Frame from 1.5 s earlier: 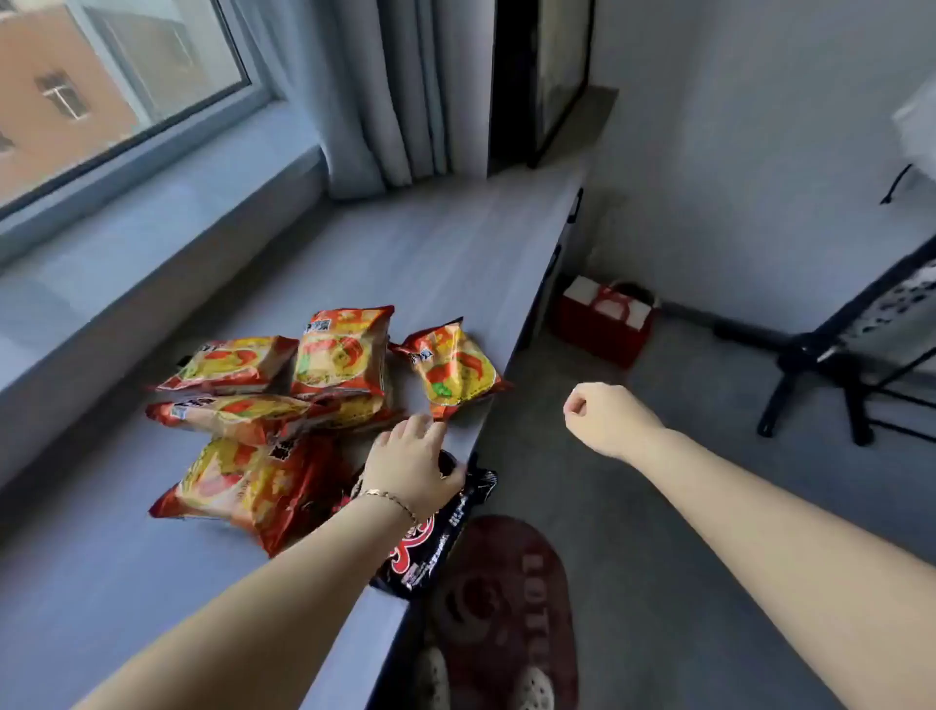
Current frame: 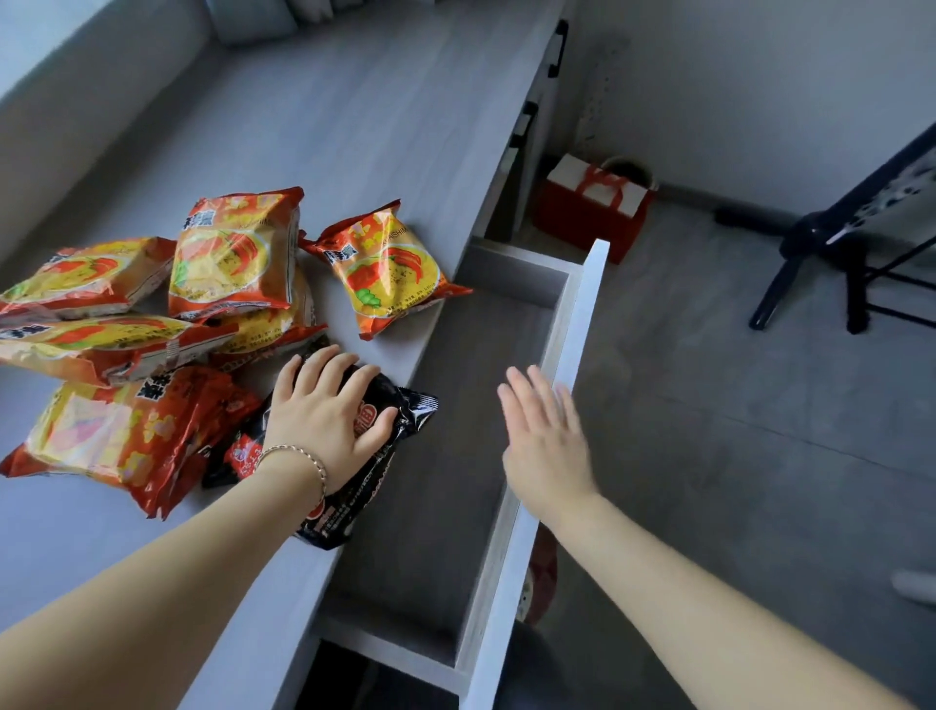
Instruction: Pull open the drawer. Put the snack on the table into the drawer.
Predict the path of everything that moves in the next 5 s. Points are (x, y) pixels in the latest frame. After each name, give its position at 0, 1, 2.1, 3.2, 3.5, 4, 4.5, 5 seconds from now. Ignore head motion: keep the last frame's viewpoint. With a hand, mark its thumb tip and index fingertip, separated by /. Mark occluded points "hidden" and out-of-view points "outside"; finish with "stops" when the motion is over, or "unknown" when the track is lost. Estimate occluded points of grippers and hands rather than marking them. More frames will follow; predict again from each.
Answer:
grey wooden drawer: (475, 461) (560, 453) stops
black noodle packet: (333, 457) (380, 483) (547, 382) stops
orange noodle packet: (385, 269) (385, 269) (411, 276) (538, 420) stops
orange noodle packet: (235, 253) (235, 253) (235, 253) (245, 237) (321, 220) (515, 363) (516, 385) (500, 374)
orange noodle packet: (271, 325) (271, 325) (271, 325) (275, 330) (358, 317) (599, 411) (637, 414) (619, 421)
left hand: (390, 408)/(366, 377) (396, 389)/(366, 394) (439, 325)/(417, 278) (297, 267)/(194, 239) (352, 233)/(319, 255) (550, 396)/(477, 351) (506, 370)/(503, 358) (207, 391)/(52, 289)
right hand: (524, 440)/(516, 392) (458, 454)/(496, 427) (510, 331)/(519, 331) (292, 292)/(297, 313) (354, 247)/(376, 264) (615, 399)/(621, 404) (578, 403)/(573, 379) (233, 329)/(249, 307)

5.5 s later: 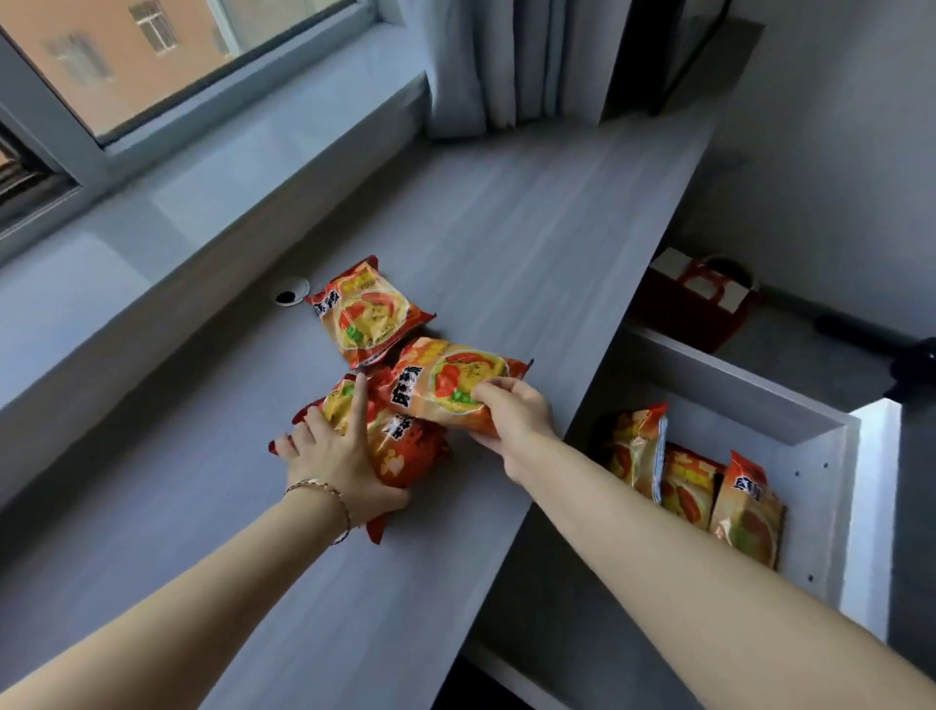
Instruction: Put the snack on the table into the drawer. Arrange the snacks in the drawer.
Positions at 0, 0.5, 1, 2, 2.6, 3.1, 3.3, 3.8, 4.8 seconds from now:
orange noodle packet: (453, 384) (696, 603) (657, 612) hidden (678, 601) stops
orange noodle packet: (366, 432) (592, 582) (547, 595) hidden (567, 622) (567, 622) (567, 622) (567, 622) (665, 512)
orange noodle packet: (409, 466) (409, 466) (409, 466) (370, 436) (505, 448) (672, 574) (665, 563) (538, 565) (546, 619)
orange noodle packet: (366, 310) (366, 310) (366, 310) (358, 310) (652, 525) (761, 620) stops
left hand: (415, 488)/(362, 368) (641, 655)/(627, 515) (576, 638)/(564, 555) (420, 464)/(374, 366) (554, 498)/(485, 371) (640, 649)/(690, 494) (696, 653)/(618, 470) (557, 618)/(509, 572) (526, 645)/(557, 569)
right hand: (469, 390)/(479, 384) (728, 612)/(755, 626) (679, 595)/(669, 604) (408, 321)/(413, 333) (707, 473)/(688, 466) (660, 504)/(635, 497) (662, 506)/(651, 507) (584, 533)/(559, 496) (649, 502)/(680, 479)

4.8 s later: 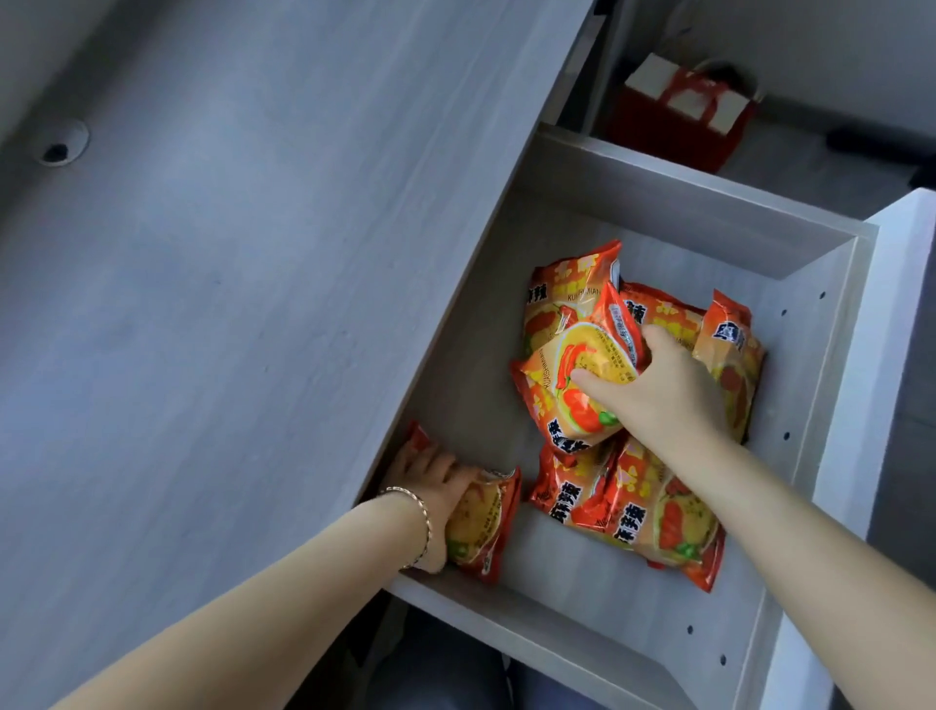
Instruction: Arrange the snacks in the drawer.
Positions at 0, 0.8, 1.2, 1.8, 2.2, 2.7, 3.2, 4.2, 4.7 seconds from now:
orange noodle packet: (575, 483) (575, 483) (575, 483) (575, 483) (575, 483) (575, 483) (575, 483) (575, 483) (614, 488)
orange noodle packet: (581, 376) (549, 448) (434, 504) (451, 501) (450, 507) (441, 509) (424, 491) (456, 517) (456, 517)
orange noodle packet: (665, 509) (665, 509) (665, 509) (665, 509) (665, 509) (665, 509) (717, 510) (468, 403) (474, 397)
left hand: (441, 540)/(480, 455) (441, 496)/(406, 424) (438, 537)/(436, 456) (474, 566)/(494, 482) (506, 510)/(492, 455) (507, 516)/(477, 465) (489, 503)/(487, 440) (462, 492)/(421, 421) (462, 495)/(428, 424)
right hand: (570, 365)/(617, 332) (575, 422)/(621, 386) (460, 490)/(474, 455) (539, 493)/(541, 461) (530, 489)/(506, 457) (577, 445)/(564, 409) (628, 513)/(650, 440) (487, 414)/(511, 366) (538, 461)/(565, 383)

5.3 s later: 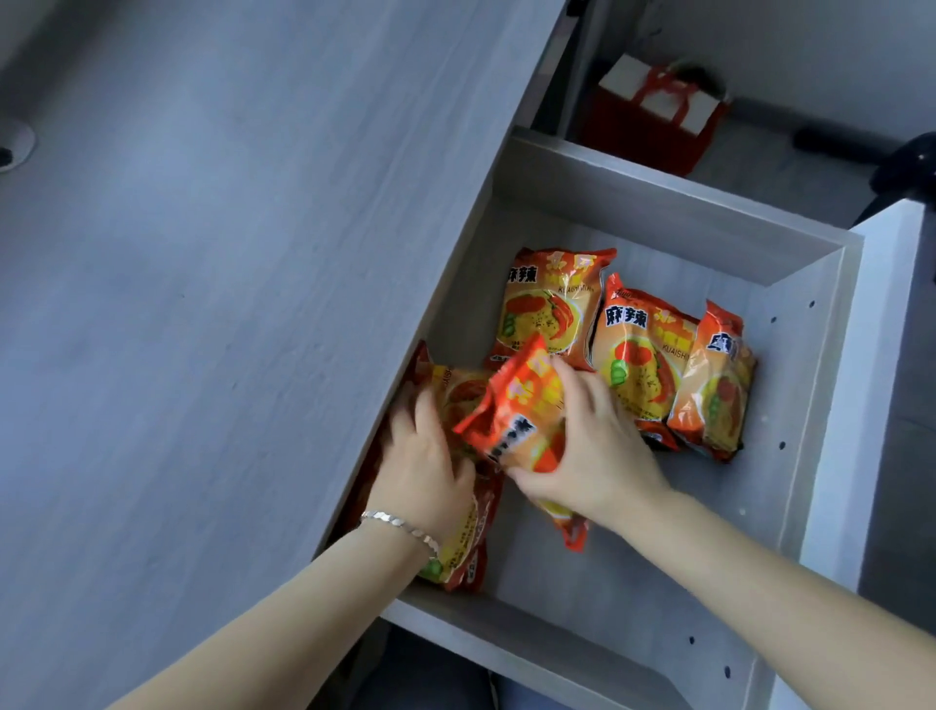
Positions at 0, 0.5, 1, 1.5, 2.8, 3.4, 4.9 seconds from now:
orange noodle packet: (639, 363) (639, 363) (639, 363) (639, 363) (639, 363) (639, 363) (565, 562)
orange noodle packet: (550, 307) (550, 307) (546, 300) (549, 313) (595, 554) (564, 570) (564, 570)
orange noodle packet: (529, 432) (470, 407) (479, 419) (477, 417) (479, 419) (473, 407) (473, 407)
left hand: (462, 448)/(429, 373) (475, 428)/(459, 349) (505, 434)/(487, 362) (509, 435)/(484, 357) (499, 425)/(501, 369) (484, 499)/(488, 448) (524, 544)/(509, 484)
right hand: (500, 474)/(546, 350) (509, 360)/(494, 341) (531, 319)/(581, 288) (575, 324)/(584, 331) (610, 503)/(625, 497) (600, 433)/(612, 390) (587, 510)/(581, 516)

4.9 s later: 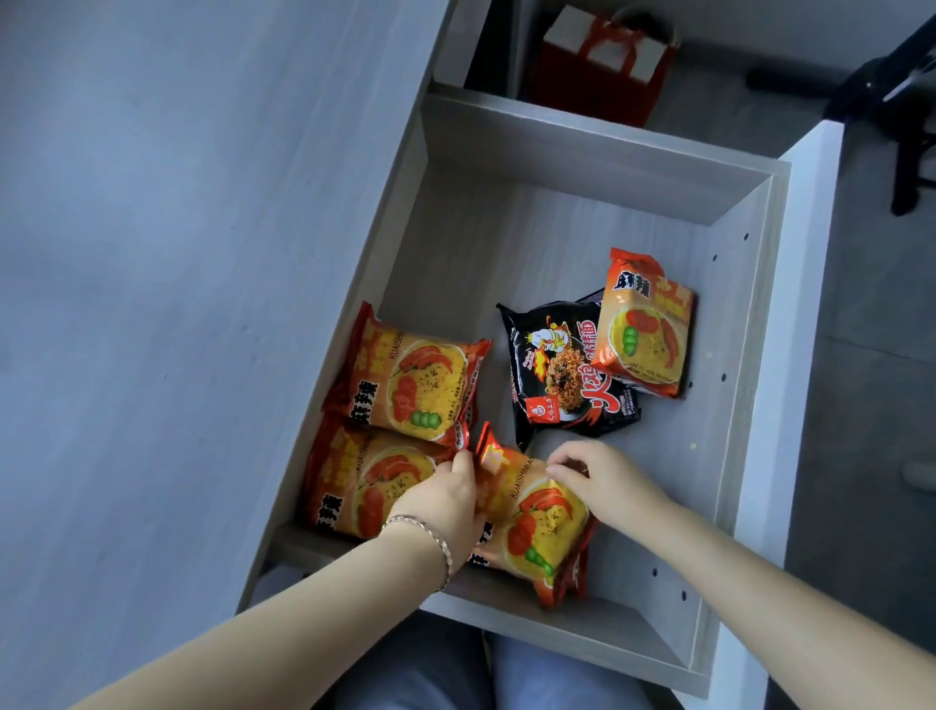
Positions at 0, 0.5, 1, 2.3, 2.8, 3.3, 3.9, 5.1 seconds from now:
black noodle packet: (563, 369) (563, 369) (561, 359) (442, 278) stops
orange noodle packet: (643, 325) (643, 325) (643, 325) (643, 325) (593, 241) (530, 327) (532, 407) (540, 416)
left hand: (484, 501)/(467, 447) (540, 559)/(535, 443) (526, 446)/(512, 403) (458, 400)/(416, 314) (459, 400)/(414, 317) (458, 402)/(413, 318) (457, 401)/(412, 318) (440, 305)/(437, 216)
right hand: (544, 463)/(540, 469) (566, 454)/(558, 486) (580, 394)/(568, 421) (516, 286)/(525, 273) (556, 278)/(651, 255) (571, 327)/(560, 357) (534, 386)/(549, 389) (722, 386)/(811, 343)

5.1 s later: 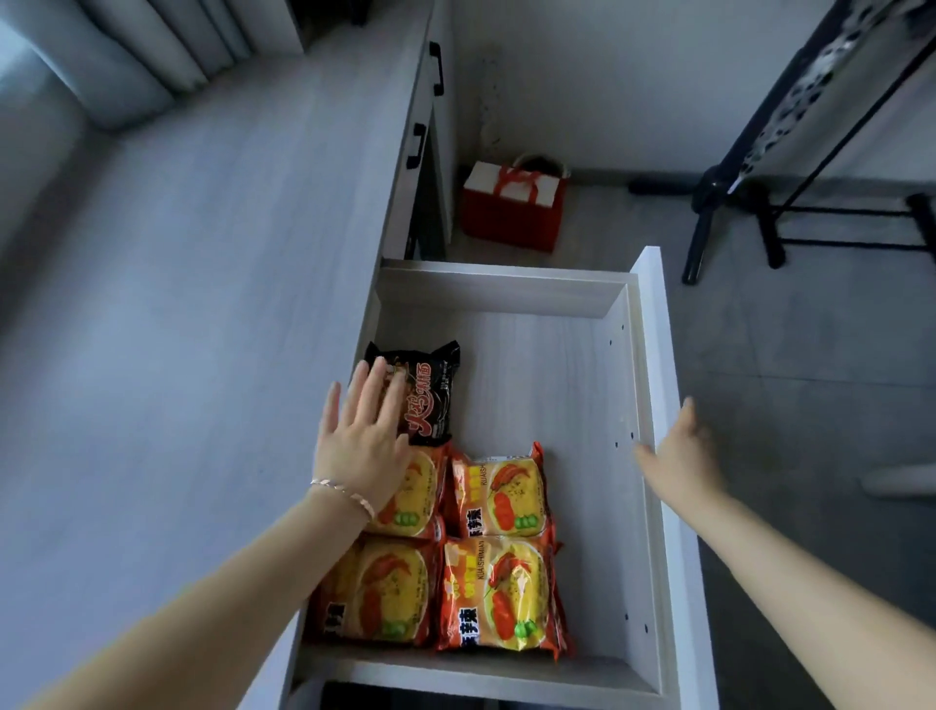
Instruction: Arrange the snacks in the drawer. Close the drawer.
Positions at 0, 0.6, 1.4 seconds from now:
grey wooden drawer: (505, 476) (440, 471) hidden
left hand: (409, 423)/(397, 361) (333, 434)/(323, 389) (338, 440)/(325, 395)
right hand: (633, 443)/(686, 399) (533, 441)/(532, 407) (393, 444)/(365, 445)

